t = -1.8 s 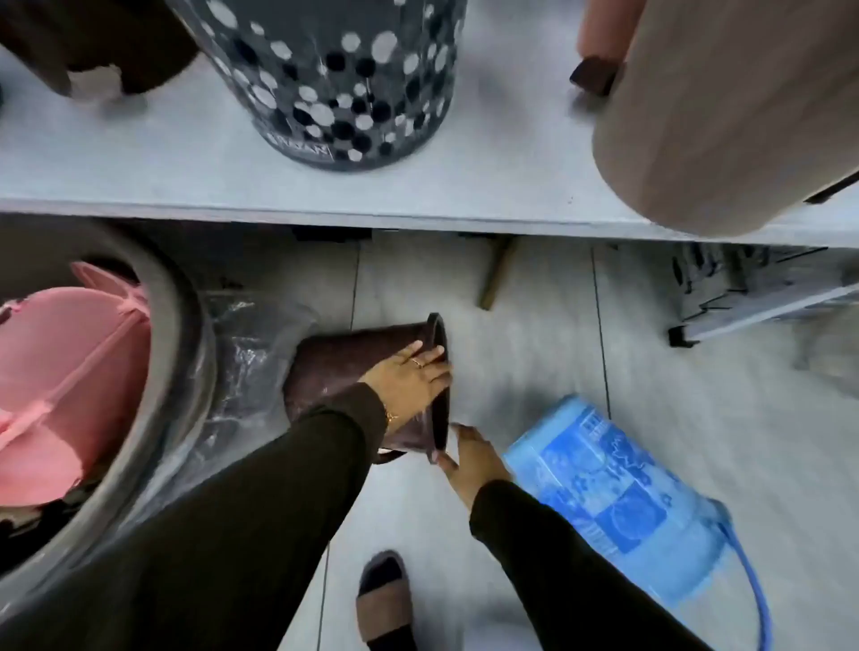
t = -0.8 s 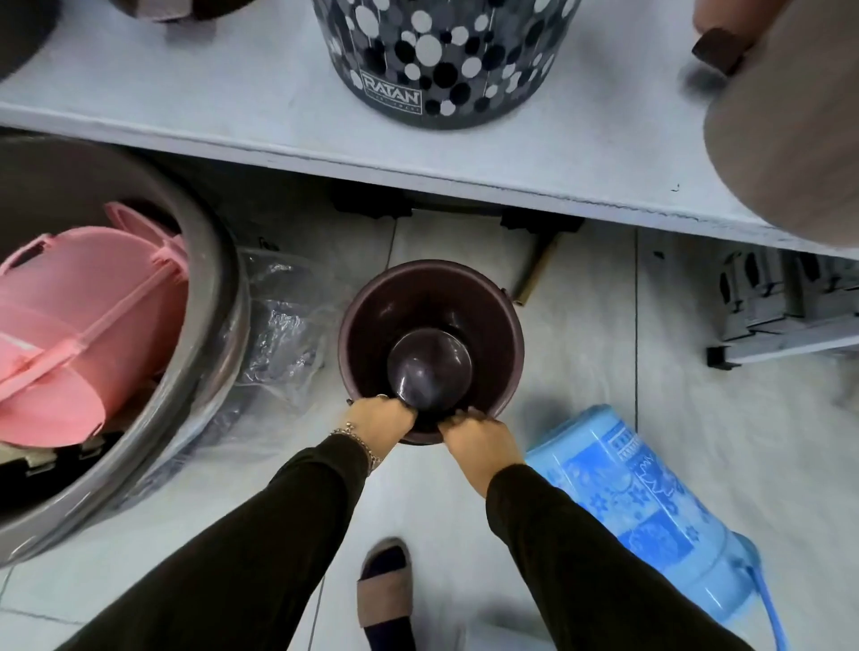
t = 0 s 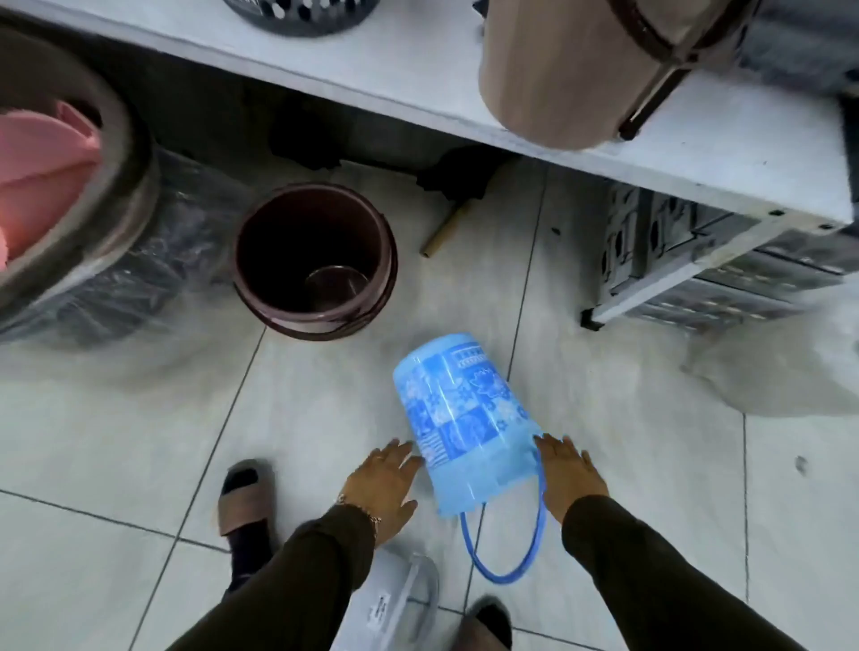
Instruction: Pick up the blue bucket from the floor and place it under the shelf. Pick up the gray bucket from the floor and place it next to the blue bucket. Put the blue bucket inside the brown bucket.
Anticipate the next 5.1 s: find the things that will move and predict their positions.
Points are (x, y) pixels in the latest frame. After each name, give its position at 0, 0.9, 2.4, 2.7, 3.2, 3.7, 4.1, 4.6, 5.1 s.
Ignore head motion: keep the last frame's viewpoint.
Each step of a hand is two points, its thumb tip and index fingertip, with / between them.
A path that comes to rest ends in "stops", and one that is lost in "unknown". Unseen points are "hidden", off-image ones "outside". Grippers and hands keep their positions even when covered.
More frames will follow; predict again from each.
blue plastic bucket: (467, 423) (587, 396) (602, 357) (602, 357) (602, 357) (602, 357) (607, 351) (519, 330) (294, 200)
small gray bucket: (383, 604) hidden (355, 581) (379, 571) (400, 497) (399, 516) stops
left hand: (418, 497)/(425, 450) (539, 380)/(534, 373) (379, 643)/(406, 642) (354, 591)/(356, 600) (333, 586)/(355, 572) (465, 467)/(462, 430) (571, 388)/(549, 368) (461, 385)/(433, 354) (208, 301)/(182, 268)
right hand: (555, 481)/(537, 431) (659, 402)/(678, 358) outside (368, 650)/(366, 645) (397, 610)/(387, 571) (581, 512)/(654, 489) (634, 426)/(643, 406) (599, 390)/(597, 382) (397, 247)/(399, 246)

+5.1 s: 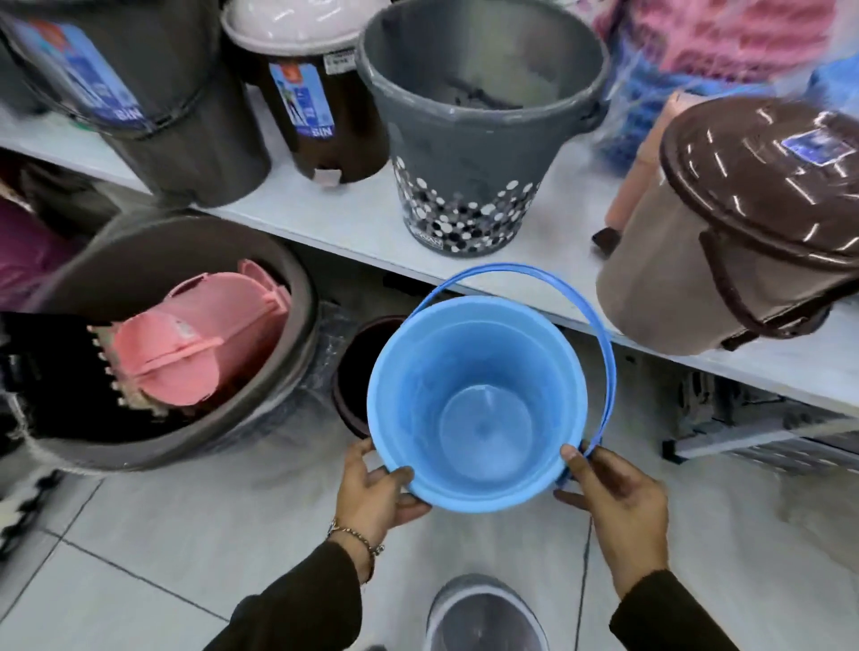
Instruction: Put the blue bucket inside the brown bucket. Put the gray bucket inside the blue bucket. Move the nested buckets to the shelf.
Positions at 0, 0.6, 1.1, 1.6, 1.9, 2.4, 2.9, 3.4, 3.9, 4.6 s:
brown plastic bucket: (360, 373) (360, 373) (360, 373) (360, 373) (360, 373) (360, 373) (360, 373) (360, 373) (349, 520) hidden
blue plastic bucket: (478, 403) (381, 364) (388, 424) (403, 467) (403, 467) (403, 467) (403, 467) (403, 467) (378, 456) hidden
small gray bucket: (483, 621) (483, 621) (483, 621) (483, 621) (485, 649) (545, 536) (398, 416) (398, 431) (395, 455) (385, 481)
left hand: (403, 470)/(382, 438) (334, 424)/(317, 400) (344, 468)/(336, 457) (406, 609)/(386, 595) outside/(427, 650) (475, 579)/(463, 531) (345, 439)/(332, 416) (352, 451)/(322, 432) (336, 462)/(326, 457) (156, 479)/(167, 431)
right hand: (565, 455)/(561, 448) (448, 410)/(450, 406) (452, 472)/(458, 473) (522, 626)/(549, 611) outside (611, 557)/(626, 522) (445, 429)/(464, 403) (435, 450)/(489, 417) (438, 481)/(457, 471) (601, 617)/(681, 594)

